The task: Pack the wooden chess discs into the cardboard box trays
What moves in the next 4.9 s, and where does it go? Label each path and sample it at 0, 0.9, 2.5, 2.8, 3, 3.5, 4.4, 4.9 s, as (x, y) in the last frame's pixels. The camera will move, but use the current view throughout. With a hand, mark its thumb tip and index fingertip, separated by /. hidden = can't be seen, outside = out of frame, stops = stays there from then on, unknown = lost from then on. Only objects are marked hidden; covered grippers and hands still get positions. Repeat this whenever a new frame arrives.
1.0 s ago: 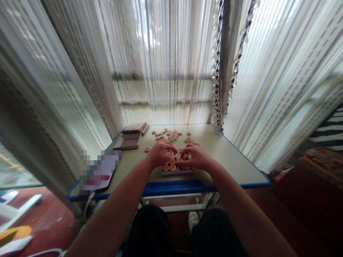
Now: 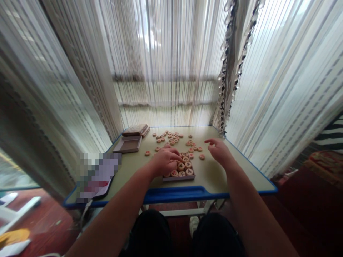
printed cardboard box lid: (135, 130) (135, 130) (130, 125) (133, 127) (133, 127) (131, 120) (171, 148) (177, 161)
left hand: (174, 161)/(182, 163) (174, 157)/(179, 158) (126, 128)/(126, 128) unknown
right hand: (209, 147)/(202, 143) (196, 155)/(195, 153) (139, 130)/(139, 133) (138, 130)/(141, 130) (140, 129)/(145, 126) (132, 131)/(137, 124) (181, 150)/(185, 149) (188, 163)/(191, 165)

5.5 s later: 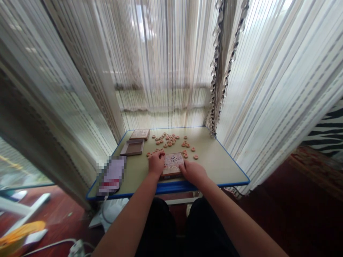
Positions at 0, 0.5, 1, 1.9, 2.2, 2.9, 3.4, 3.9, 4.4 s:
printed cardboard box lid: (173, 163) (174, 168) (173, 167) (217, 172) (219, 161) (202, 136) (201, 128) stops
left hand: (162, 156)/(165, 154) (166, 162)/(168, 160) (172, 169)/(167, 159) (217, 174)/(210, 162) (219, 164)/(210, 154) (202, 136)/(195, 132) (201, 129)/(196, 126) (197, 129)/(195, 125) (179, 128)/(181, 127)
right hand: (181, 165)/(183, 165) (180, 170)/(184, 170) (180, 172)/(179, 164) (224, 179)/(223, 171) (225, 166)/(224, 161) (205, 136)/(205, 135) (204, 129)/(204, 128) (205, 130)/(205, 127) (203, 131)/(201, 131)

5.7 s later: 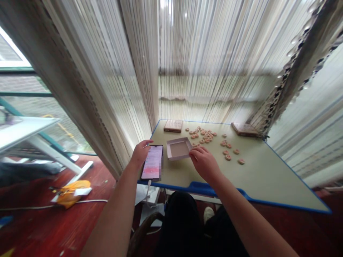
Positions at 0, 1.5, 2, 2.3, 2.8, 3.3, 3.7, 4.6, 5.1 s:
shallow white cardboard tray: (179, 148) (197, 161) (197, 162) (197, 166) (199, 168) (209, 166) stops
left hand: (152, 148)/(153, 142) (180, 173)/(175, 170) (186, 174)/(183, 172) (185, 167)/(183, 163) (184, 165)/(183, 160) (184, 140)/(184, 138) (195, 144)/(189, 139) (195, 129)/(191, 127) (197, 133)/(197, 131)
right hand: (191, 155)/(189, 155) (210, 173)/(206, 172) (209, 174)/(206, 173) (209, 179)/(205, 178) (212, 159)/(208, 155) (213, 147)/(210, 142) (227, 155)/(238, 152) (220, 138)/(219, 134) (221, 136)/(219, 135)

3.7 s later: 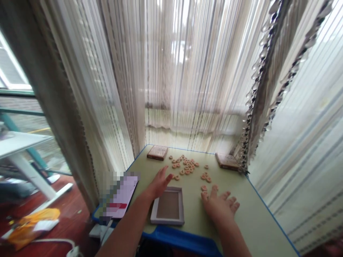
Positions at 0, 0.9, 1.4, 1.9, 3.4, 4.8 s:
shallow white cardboard tray: (168, 205) (168, 205) (168, 205) (168, 205) (183, 206) (183, 195)
left hand: (171, 174)/(168, 167) (174, 158)/(173, 154) (177, 162)/(178, 159) (170, 163)/(175, 161) (183, 187)/(184, 183) (185, 180)/(185, 181)
right hand: (204, 190)/(217, 185) (198, 169)/(199, 163) (201, 166)/(200, 164) (190, 164)/(189, 164) (190, 171)/(189, 166) (198, 174)/(195, 173)

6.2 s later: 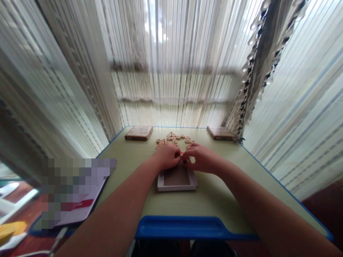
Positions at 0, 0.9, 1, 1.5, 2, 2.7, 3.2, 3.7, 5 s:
left hand: (180, 156)/(179, 158) (181, 156)/(181, 158) (181, 156)/(180, 158) (181, 156)/(179, 158) (181, 157)/(180, 159) (170, 140)/(169, 142) (165, 143)/(167, 142) (169, 145)/(169, 143) (185, 145)/(185, 144)
right hand: (187, 163)/(183, 163) (187, 161)/(185, 161) (187, 161)/(187, 162) (188, 161)/(187, 161) (188, 162)/(189, 162) (184, 154)/(188, 155) (185, 148)/(188, 151) (198, 136)/(196, 146) (186, 150)/(184, 146)

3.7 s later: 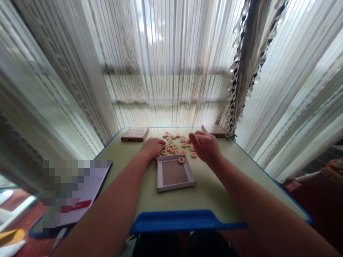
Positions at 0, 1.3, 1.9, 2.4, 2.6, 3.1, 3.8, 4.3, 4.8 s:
wooden chess disc: hidden (180, 146) (178, 158) (179, 170) (179, 169) (182, 168) stops
left hand: (164, 146)/(165, 144) (179, 145)/(179, 144) (170, 145)/(171, 145) (169, 148)/(170, 150) (169, 147)/(170, 148) (168, 148)/(171, 150) (172, 150)/(174, 153) (166, 146)/(169, 148) (151, 135)/(154, 139)
right hand: (190, 136)/(190, 145) (180, 150)/(178, 146) (181, 162)/(177, 158) (181, 173)/(175, 171) (184, 171)/(176, 170) (184, 170)/(180, 169) (185, 168)/(180, 169) (185, 168)/(181, 168) (179, 154)/(178, 153)

